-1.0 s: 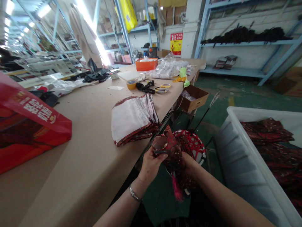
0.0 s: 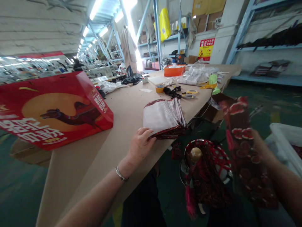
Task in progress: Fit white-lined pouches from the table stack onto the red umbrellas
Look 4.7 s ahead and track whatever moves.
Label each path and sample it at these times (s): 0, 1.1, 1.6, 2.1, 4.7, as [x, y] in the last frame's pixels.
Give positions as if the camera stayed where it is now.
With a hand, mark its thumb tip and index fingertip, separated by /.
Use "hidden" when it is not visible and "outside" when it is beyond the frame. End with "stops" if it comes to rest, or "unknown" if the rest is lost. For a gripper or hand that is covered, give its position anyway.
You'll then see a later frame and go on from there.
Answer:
red patterned pouch with white lining: [245, 151] [204, 183] stops
red patterned pouch with white lining: [159, 117] [157, 110] [157, 111] [157, 113] [189, 163]
left hand: [154, 137]/[154, 132] [147, 121]/[147, 124] [145, 115]/[142, 114] [141, 110]/[143, 110] [178, 156]/[181, 156]
right hand: [230, 129]/[226, 130] [167, 114]/[167, 117] [170, 121]/[165, 119] [164, 108]/[159, 106] [200, 161]/[195, 155]

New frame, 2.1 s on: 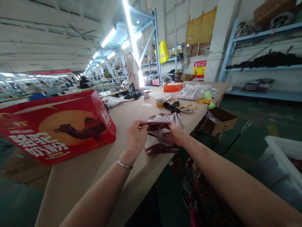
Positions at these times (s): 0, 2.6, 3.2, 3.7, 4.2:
red patterned pouch with white lining: [159, 127] [192, 178] [228, 140] [211, 192] [217, 174]
left hand: [146, 125]/[148, 125] [180, 169]/[183, 170] [150, 147]/[151, 144] [149, 150]/[151, 151] [154, 149]/[154, 152]
right hand: [166, 122]/[162, 120] [202, 176]/[198, 169] [224, 143]/[222, 143] [217, 164]/[217, 159] [159, 143]/[160, 144]

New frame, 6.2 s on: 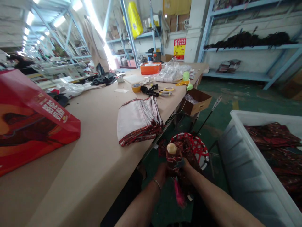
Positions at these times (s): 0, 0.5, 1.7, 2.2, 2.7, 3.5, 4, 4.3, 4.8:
red patterned pouch with white lining: [173, 156] [173, 157] [168, 152] [162, 147] [202, 137] [175, 178] stops
red patterned pouch with white lining: [133, 119] [133, 119] [133, 119] [133, 119] [133, 119] [129, 113] [126, 115] [128, 118] [125, 126]

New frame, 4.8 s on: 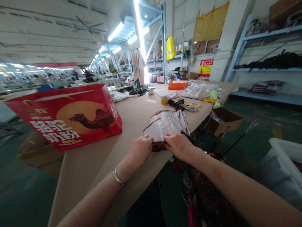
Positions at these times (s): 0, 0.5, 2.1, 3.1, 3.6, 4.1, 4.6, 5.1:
red patterned pouch with white lining: [158, 131] [164, 154] [200, 160] [215, 129] [213, 181] [207, 186] stops
red patterned pouch with white lining: hidden [169, 123] [169, 123] [169, 123] [169, 123] [169, 123] [162, 125] [159, 121]
left hand: [151, 143]/[154, 145] [165, 167]/[161, 163] [187, 146]/[188, 145] [173, 122]/[172, 121] [159, 144]/[160, 142] [161, 142]/[161, 139] [156, 141]/[158, 143] [154, 133]/[154, 135]
right hand: [166, 143]/[166, 144] [188, 185]/[185, 186] [205, 163]/[199, 165] [218, 133]/[211, 131] [215, 170]/[217, 170] [182, 134]/[179, 133] [164, 136]/[164, 137] [160, 131]/[162, 134]

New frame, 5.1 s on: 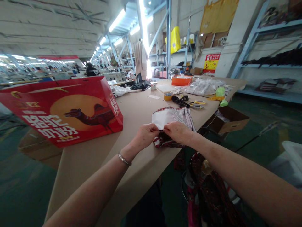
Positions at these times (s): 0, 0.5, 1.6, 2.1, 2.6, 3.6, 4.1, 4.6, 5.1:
red patterned pouch with white lining: [164, 120] [166, 117] [235, 184] [203, 172] [204, 179] [193, 166] [225, 150] [244, 182] [227, 195]
left hand: [158, 132]/[158, 135] [154, 127]/[156, 127] [213, 168]/[210, 171] [198, 167]/[196, 172] [207, 182]/[199, 162] unknown
right hand: [164, 130]/[166, 133] [173, 116]/[168, 111] [249, 167]/[235, 173] unknown

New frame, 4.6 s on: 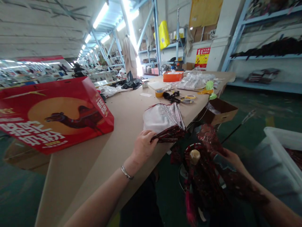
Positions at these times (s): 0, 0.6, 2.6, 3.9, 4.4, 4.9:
red patterned pouch with white lining: [226, 167] [206, 181] [206, 181] [206, 181] hidden hidden
red patterned pouch with white lining: [158, 118] [157, 116] [195, 163] hidden [197, 176] [197, 176]
left hand: [156, 138]/[157, 136] [151, 130]/[154, 129] [188, 163]/[186, 149] [147, 135]/[148, 131] [144, 131]/[147, 131] [144, 128]/[142, 134]
right hand: [214, 151]/[213, 152] [167, 127]/[164, 123] [192, 161]/[192, 166] unknown

